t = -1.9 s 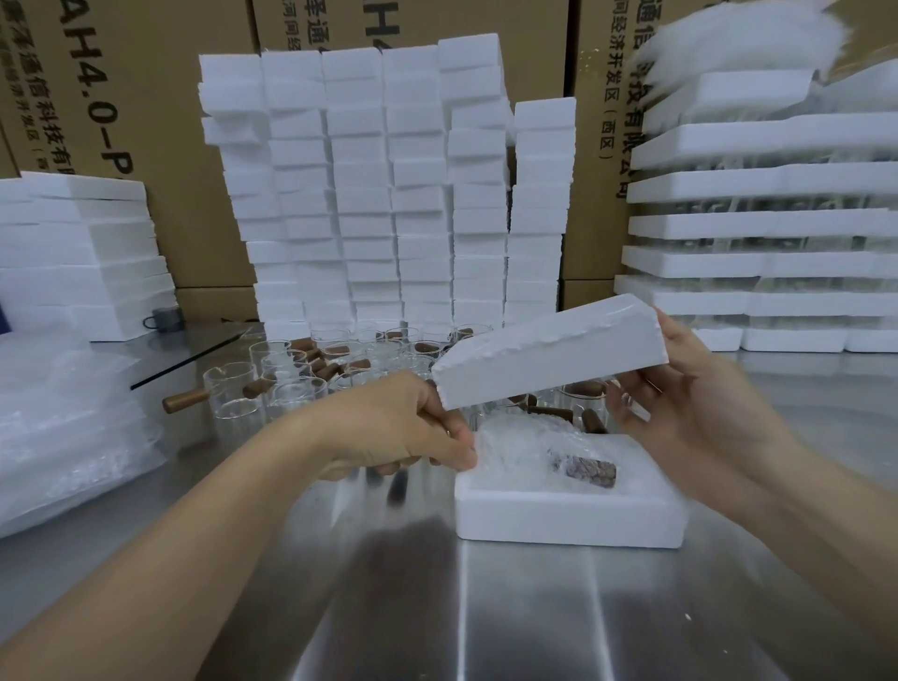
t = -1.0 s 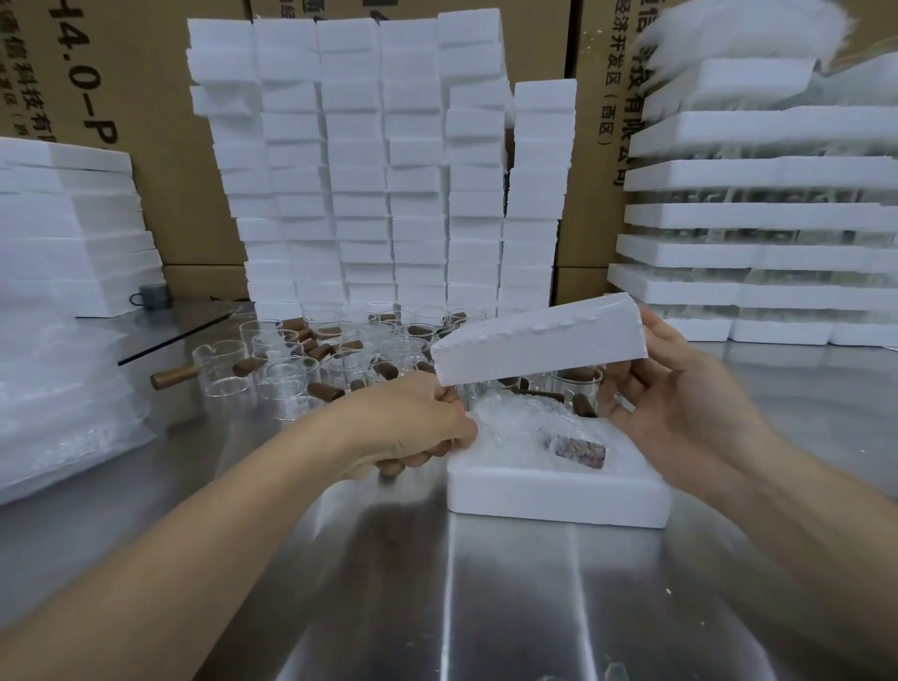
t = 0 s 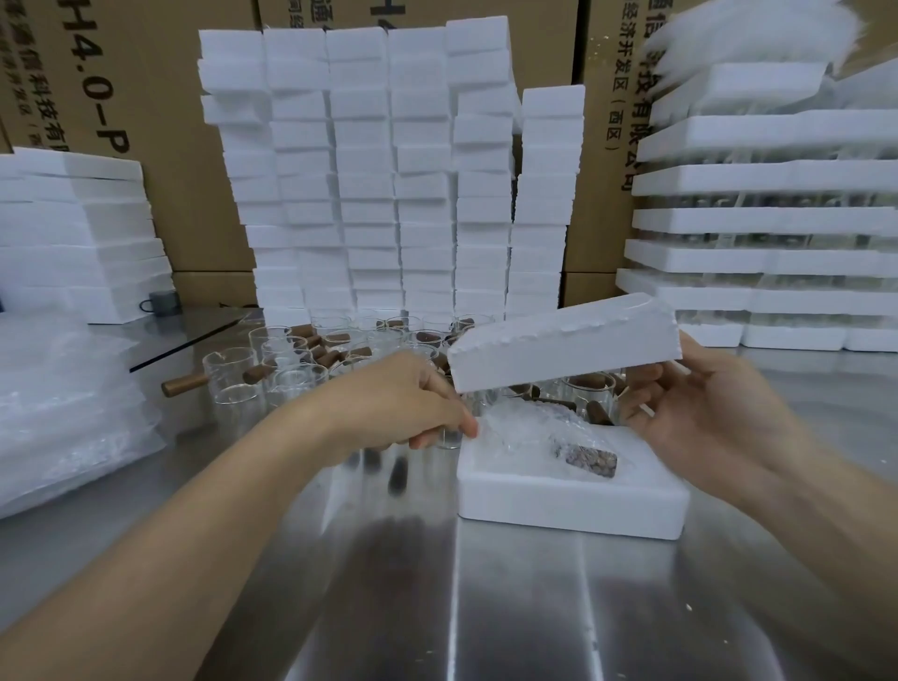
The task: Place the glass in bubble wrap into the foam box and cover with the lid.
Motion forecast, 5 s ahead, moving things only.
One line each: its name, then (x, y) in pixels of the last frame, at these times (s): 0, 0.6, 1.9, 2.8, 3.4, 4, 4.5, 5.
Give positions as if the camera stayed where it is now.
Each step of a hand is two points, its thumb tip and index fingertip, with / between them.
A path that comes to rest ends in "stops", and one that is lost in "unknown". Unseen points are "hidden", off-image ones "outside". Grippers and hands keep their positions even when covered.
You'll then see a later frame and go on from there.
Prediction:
white foam lid: (564, 343) (576, 343) (579, 432) (575, 439) (544, 445) (570, 446) (560, 452) (544, 434)
white foam box base: (571, 493) (571, 493) (571, 493) (576, 512) (560, 512) (571, 511) (566, 510) (553, 509)
left hand: (463, 418)/(475, 433) (492, 384)/(475, 334) (486, 464)/(503, 379) (522, 506)/(546, 382) (523, 497)/(540, 381) (523, 500)/(521, 367) (529, 499)/(516, 389) (507, 505)/(492, 411)
right hand: (649, 333)/(623, 306) (656, 322)/(621, 311) (614, 372)/(629, 407) (610, 376)/(617, 399) (540, 419)/(538, 410) (486, 326)/(567, 331) (459, 329)/(522, 338) (574, 503)/(524, 391)

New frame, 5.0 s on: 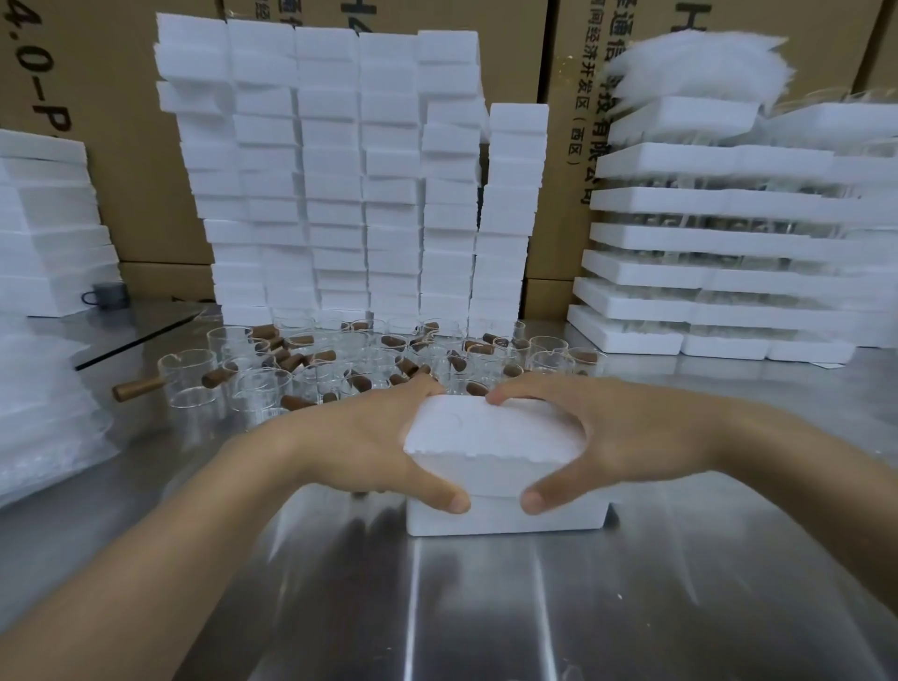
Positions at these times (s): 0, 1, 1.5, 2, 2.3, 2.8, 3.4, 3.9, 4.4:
white foam lid: (501, 444) (496, 457) (503, 465) (509, 482) (510, 481) (536, 407) hidden hidden hidden
white foam box base: (507, 514) (506, 530) (506, 528) (514, 556) (515, 558) (545, 478) hidden hidden hidden
left hand: (465, 510)/(454, 420) (460, 513)/(457, 412) (477, 519)/(484, 394) (481, 544)/(478, 404) (483, 542)/(478, 399) (483, 462)/(478, 295) unknown
right hand: (525, 509)/(483, 403) (549, 522)/(486, 406) (568, 522)/(509, 399) (600, 544)/(562, 414) (590, 539)/(559, 417) (641, 486)/(608, 346) unknown

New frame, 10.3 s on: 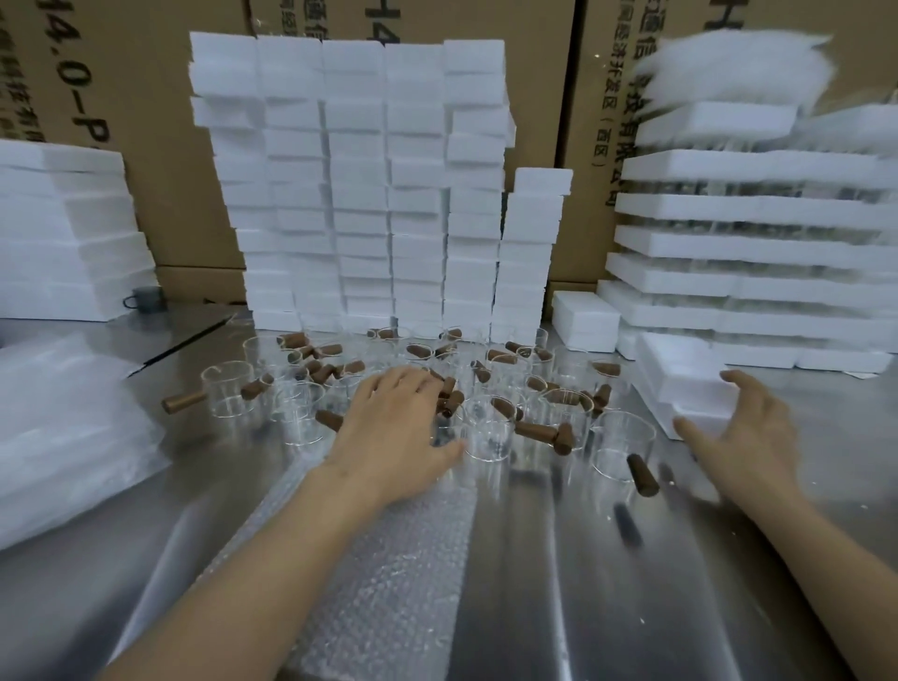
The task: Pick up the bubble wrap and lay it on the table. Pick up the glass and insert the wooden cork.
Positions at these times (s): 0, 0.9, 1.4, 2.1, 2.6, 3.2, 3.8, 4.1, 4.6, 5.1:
glass cup with wooden handle: (438, 425) (515, 391) (533, 393) (545, 347) (535, 372) (545, 392) (543, 397) (533, 398) (527, 398) (513, 420)
left hand: (471, 435)/(442, 380) (528, 431)/(529, 352) (535, 442)/(532, 349) (529, 384)/(516, 322) (539, 414)/(524, 323) (553, 431)/(530, 328) (547, 441)/(526, 361) (536, 442)/(528, 348) (538, 445)/(522, 356) (520, 460)/(532, 380)
right hand: (677, 423)/(723, 381) (618, 374)/(627, 303) (605, 372)/(610, 328) (611, 371)/(588, 389) (602, 381)/(598, 363) (548, 433)/(563, 360) (544, 450)/(554, 380) (546, 444)/(557, 372) (545, 447)/(550, 376) (547, 440)/(545, 451)

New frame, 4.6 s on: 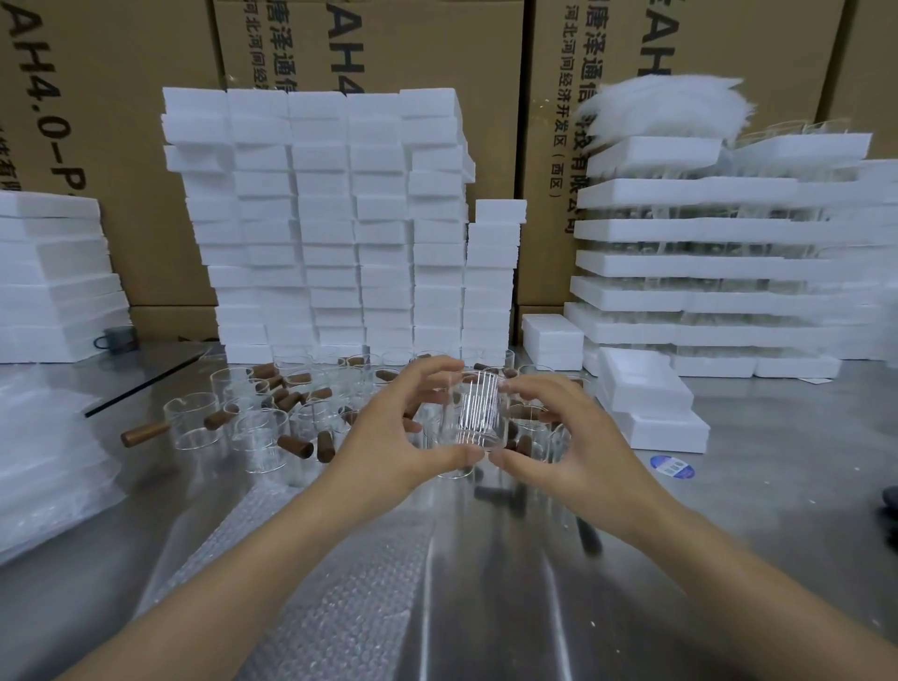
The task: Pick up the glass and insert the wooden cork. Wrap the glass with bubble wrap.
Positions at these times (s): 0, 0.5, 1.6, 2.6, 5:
bubble wrap bag: (330, 600) (330, 600) (414, 527) (423, 513) (525, 443)
glass cup with wooden handle: (478, 410) (467, 433) (460, 400) (474, 441) hidden
left hand: (486, 453)/(467, 368) (470, 470)/(478, 391) (430, 418)/(434, 429) (449, 387)/(443, 405) (477, 409)/(459, 379)
right hand: (491, 455)/(495, 386) (497, 449)/(498, 461) (498, 423)/(489, 440) (503, 468)/(490, 468) unknown

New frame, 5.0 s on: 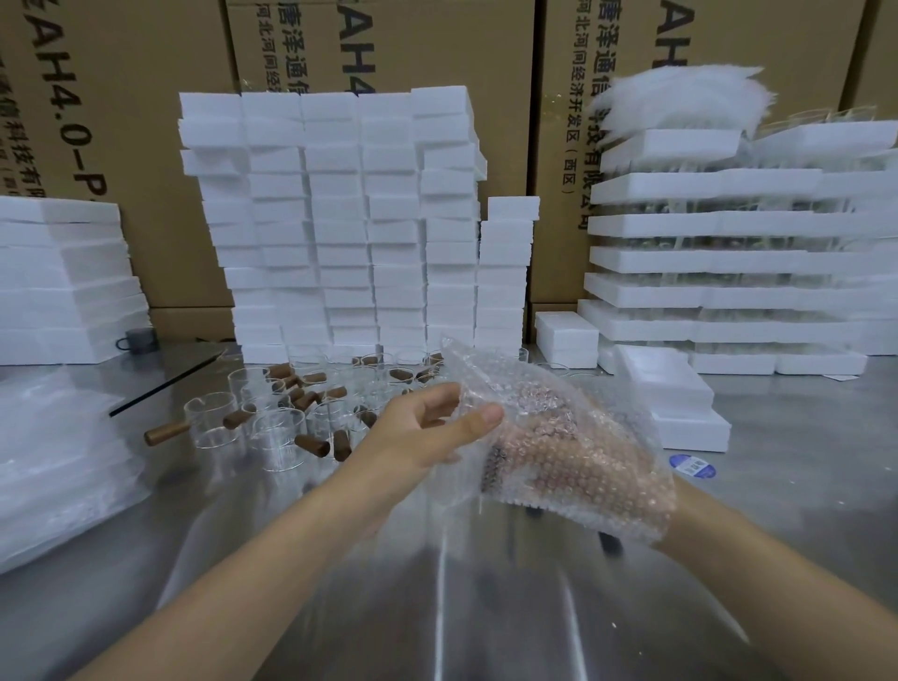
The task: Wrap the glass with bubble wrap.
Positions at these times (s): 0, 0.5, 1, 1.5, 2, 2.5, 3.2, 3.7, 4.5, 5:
bubble wrap bag: (547, 442) (540, 442) (524, 424) (499, 414) (508, 420) (497, 427) (479, 434) (482, 435) (497, 442) (487, 446)
glass cup with wooden handle: hidden (488, 428) (472, 418) (479, 417) (498, 427) (486, 428) (472, 435) (473, 438) (491, 447) (480, 449)
left hand: (495, 408)/(474, 378) (494, 411)/(484, 423) (484, 389)/(481, 391) (472, 380)/(471, 397) (494, 409)/(498, 422) (475, 385)/(509, 404) (455, 370)/(489, 425) (454, 365)/(478, 405) (493, 380)/(526, 431) (483, 379)/(501, 423)

